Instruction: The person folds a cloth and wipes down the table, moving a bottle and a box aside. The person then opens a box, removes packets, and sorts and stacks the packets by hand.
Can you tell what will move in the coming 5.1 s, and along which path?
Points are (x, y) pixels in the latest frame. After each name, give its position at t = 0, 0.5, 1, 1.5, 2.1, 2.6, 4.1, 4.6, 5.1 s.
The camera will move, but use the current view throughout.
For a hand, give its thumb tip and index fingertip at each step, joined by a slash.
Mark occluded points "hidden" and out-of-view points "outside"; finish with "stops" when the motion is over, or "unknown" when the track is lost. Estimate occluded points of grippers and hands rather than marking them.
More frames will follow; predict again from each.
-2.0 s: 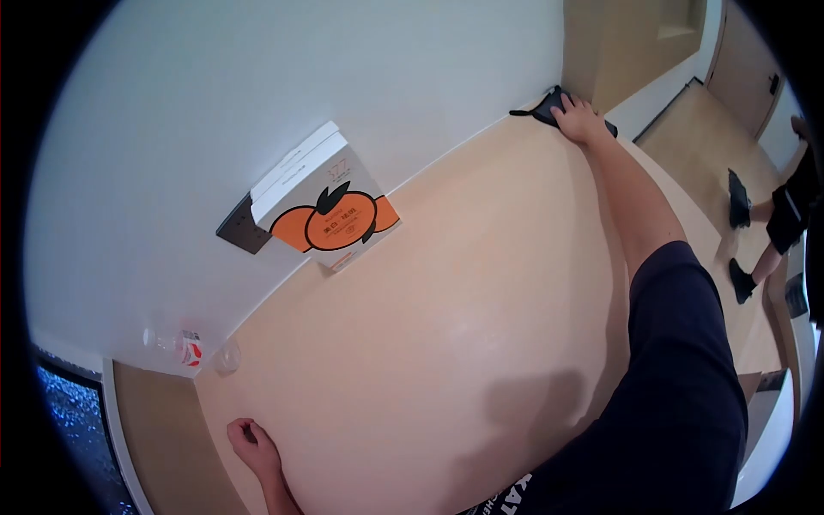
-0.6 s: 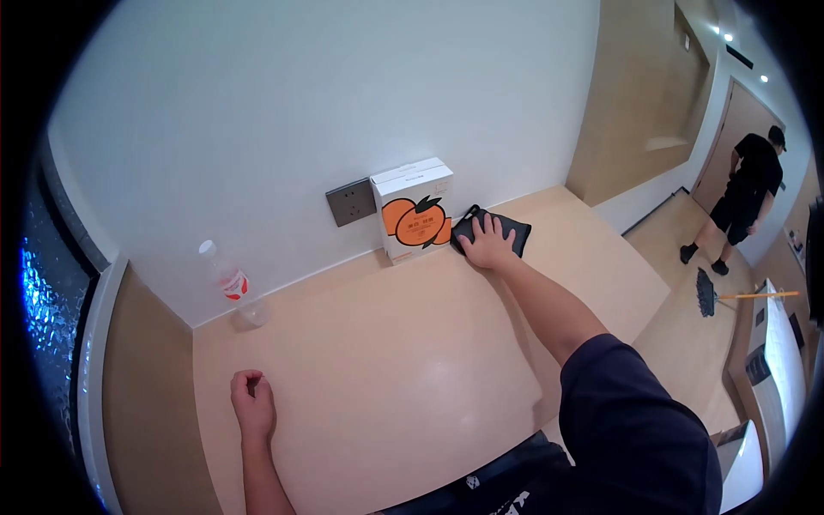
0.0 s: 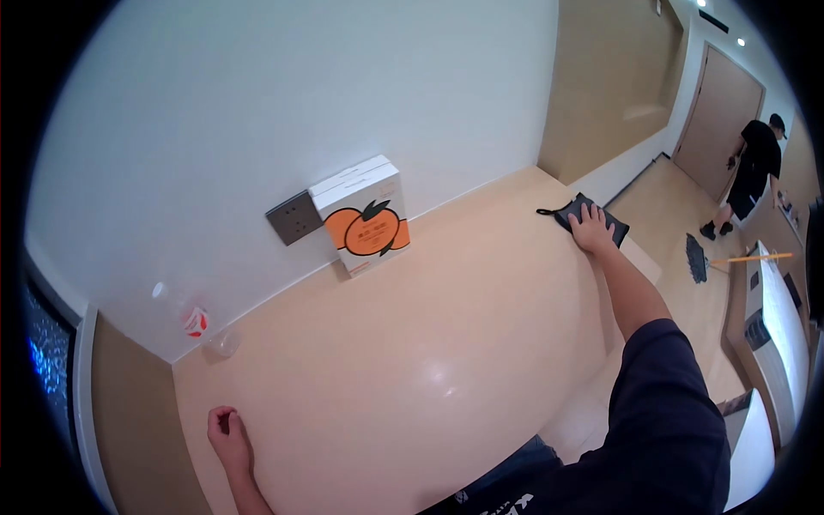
dark gray cleaning cloth: (590, 219) (573, 202) (599, 223) (628, 276) (405, 425) (273, 342) (525, 299) (254, 346) (183, 373)
clear plastic bottle with red label: (196, 322) (196, 322) (196, 322) (196, 322) (196, 322) (196, 322) (259, 380) (210, 416) (173, 432)
left hand: (232, 415)/(231, 412) (229, 412)/(229, 410) (222, 417)/(224, 416) (229, 417)/(232, 416) (224, 423)/(224, 421) (223, 420)/(223, 419) (298, 398)/(278, 374) (259, 429)/(220, 409) (207, 420)/(163, 420)
right hand: (570, 216)/(585, 204) (570, 198)/(580, 196) (595, 219)/(606, 211) (616, 282)/(624, 259) (420, 455)/(385, 418) (263, 366)/(258, 330) (513, 328)/(508, 288) (272, 378)/(255, 347) (178, 393)/(172, 366)

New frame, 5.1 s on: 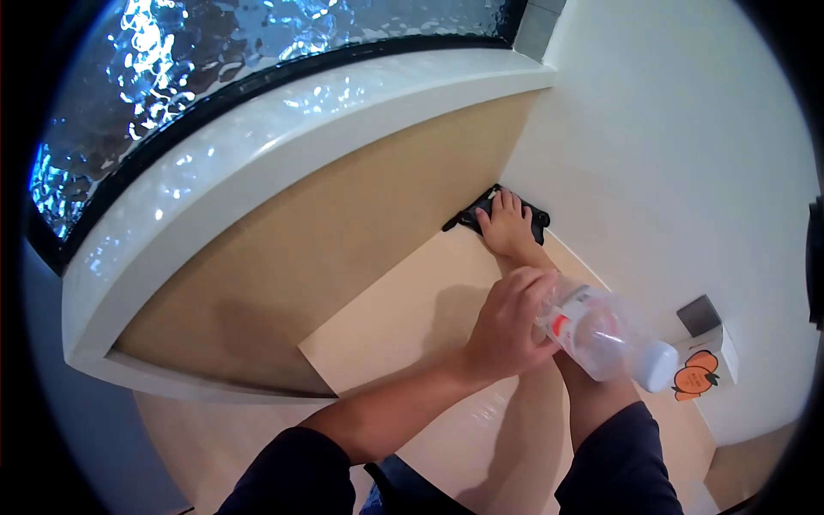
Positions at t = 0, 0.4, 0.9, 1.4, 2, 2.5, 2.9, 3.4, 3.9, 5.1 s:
dark gray cleaning cloth: (503, 212) (492, 251) (502, 219) (563, 266) (631, 353) (533, 284) (514, 236) (518, 227) (613, 320) (525, 224)
clear plastic bottle with red label: (599, 333) (592, 322) (575, 303) (526, 257) (553, 272) (491, 243) (498, 257) (496, 240) (482, 231) (504, 237)
left hand: (564, 329)/(557, 276) (565, 334)/(559, 280) (552, 314)/(539, 262) (532, 288)/(502, 251) (552, 314)/(524, 279) (508, 260)/(464, 225) (522, 272)/(481, 233) (505, 264)/(464, 229) (504, 268)/(460, 238) (514, 272)/(470, 244)
right hand: (479, 212)/(498, 192) (468, 267)/(481, 231) (475, 222)/(490, 199) (537, 274)/(552, 245) (612, 355)/(628, 329) (498, 296)/(515, 260) (478, 249)/(500, 213) (489, 225)/(509, 204) (594, 318)/(611, 295) (485, 230)/(505, 203)

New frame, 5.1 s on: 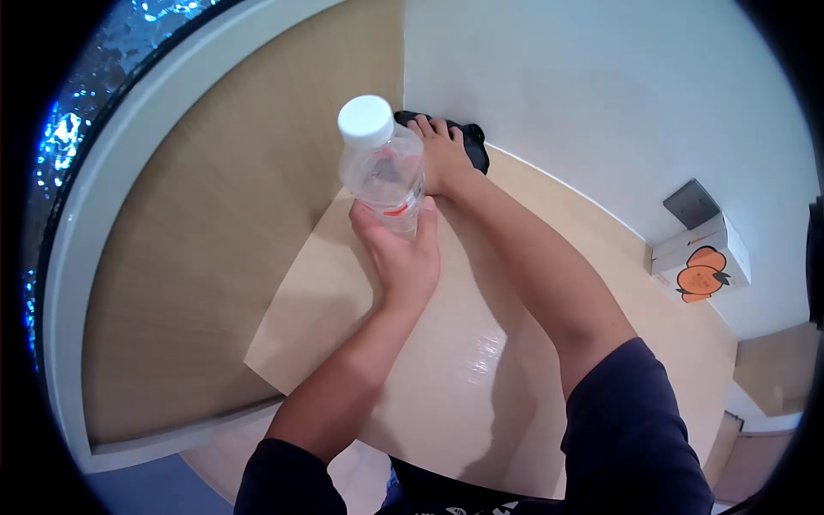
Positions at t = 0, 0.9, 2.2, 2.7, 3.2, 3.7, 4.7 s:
dark gray cleaning cloth: (444, 140) (627, 269) (664, 334) (652, 352) (651, 353) (645, 359) (641, 359)
clear plastic bottle with red label: (384, 171) (326, 164) (350, 160) (392, 145) (396, 80) (420, 79) (420, 79)
white box with orange fruit print: (704, 270) (704, 270) (704, 270) (704, 270) (704, 270) (704, 270) (706, 293)
white box with orange fruit print: (695, 233) (695, 233) (695, 233) (695, 233) (695, 233) (695, 233) (715, 256)
left hand: (431, 205)/(370, 188) (379, 193)/(322, 178) (403, 199)/(356, 177) (432, 200)/(392, 179) (428, 131)/(386, 112) (533, 182)/(512, 139) (715, 309)/(738, 283)
right hand: (396, 163)/(414, 124) (605, 273)/(627, 244) (680, 333)/(676, 321) (681, 338)/(671, 332) (674, 333)/(666, 338) (659, 345)/(642, 349) (648, 351)/(639, 348)

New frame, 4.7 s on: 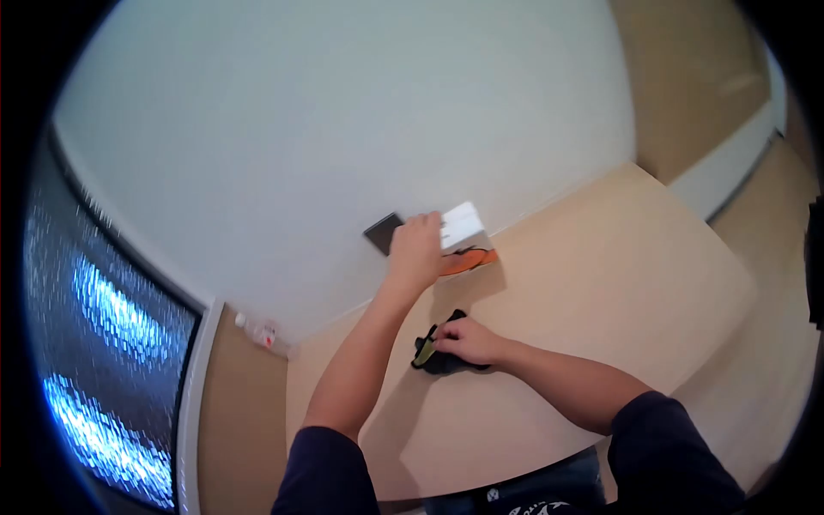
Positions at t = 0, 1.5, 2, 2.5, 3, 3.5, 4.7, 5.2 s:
dark gray cleaning cloth: (444, 351) (452, 323) (425, 347) (365, 328) (364, 323) (625, 192) (484, 256) (341, 328)
white box with orange fruit print: (466, 247) (269, 389) stops
white box with orange fruit print: (452, 216) (239, 381) stops
left hand: (458, 257)/(438, 225) (292, 362)/(273, 345) (355, 345)/(350, 341) (328, 344)/(332, 349) (328, 349)/(320, 349) (327, 349)/(329, 347) (351, 338)/(343, 339) (338, 340)/(325, 339)
right hand: (435, 345)/(438, 347) (468, 293)/(459, 306) (435, 360)/(425, 344) (368, 348)/(359, 327) (361, 338)/(359, 314) (610, 202)/(623, 183) (479, 274)/(482, 248) (346, 351)/(337, 327)

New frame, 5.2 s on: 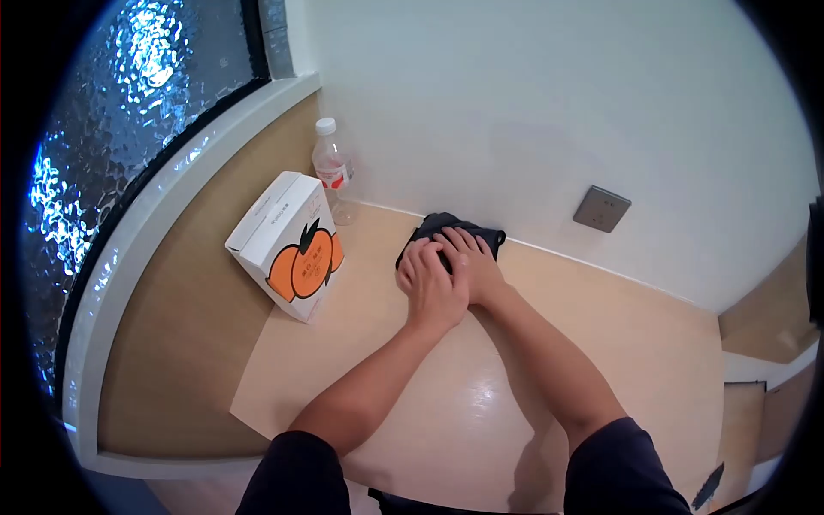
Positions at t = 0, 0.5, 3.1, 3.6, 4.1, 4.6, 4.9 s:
dark gray cleaning cloth: (451, 241) (607, 287) (671, 313) (564, 276) (442, 249) (682, 330) (713, 365)
left hand: (460, 260)/(438, 245) (445, 261)/(428, 250) (447, 265)/(438, 258) (486, 278)/(461, 257) (445, 253)/(429, 246) (437, 255)/(428, 252) (444, 255)/(438, 254)
right hand: (437, 272)/(441, 235) (593, 298)/(602, 272) (647, 304)/(662, 297) (536, 274)/(559, 261) (434, 281)/(436, 244) (675, 333)/(682, 321) (707, 360)/(716, 356)

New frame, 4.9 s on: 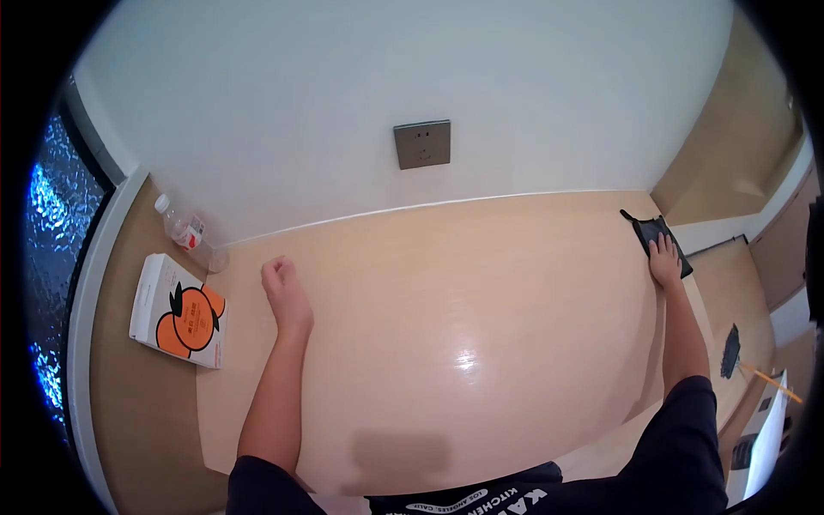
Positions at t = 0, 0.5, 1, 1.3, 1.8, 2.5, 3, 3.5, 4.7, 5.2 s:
dark gray cleaning cloth: (661, 245) (483, 226) (438, 335) (603, 220) (605, 219) (606, 219) (603, 220) (603, 234) stops
white box with orange fruit print: (187, 315) (187, 315) (187, 315) (187, 315) (193, 309) (272, 316) (302, 315) (419, 295) (422, 338) (432, 338)
left hand: (289, 262)/(289, 262) (305, 262)/(300, 263) (299, 271)/(289, 266) (287, 291)/(268, 278) (176, 325)/(140, 313) (314, 320)/(294, 297) (268, 313)/(247, 294) (387, 380)/(358, 311) (382, 407)/(369, 322) (392, 411)/(381, 333)
right hand: (651, 242)/(661, 233) (475, 242)/(483, 214) (451, 361)/(435, 316) (589, 226)/(599, 210) (597, 223)/(606, 210) (597, 223)/(605, 211) (595, 222)/(603, 209) (554, 259)/(559, 230) (575, 268)/(593, 244) (505, 325)/(492, 320)

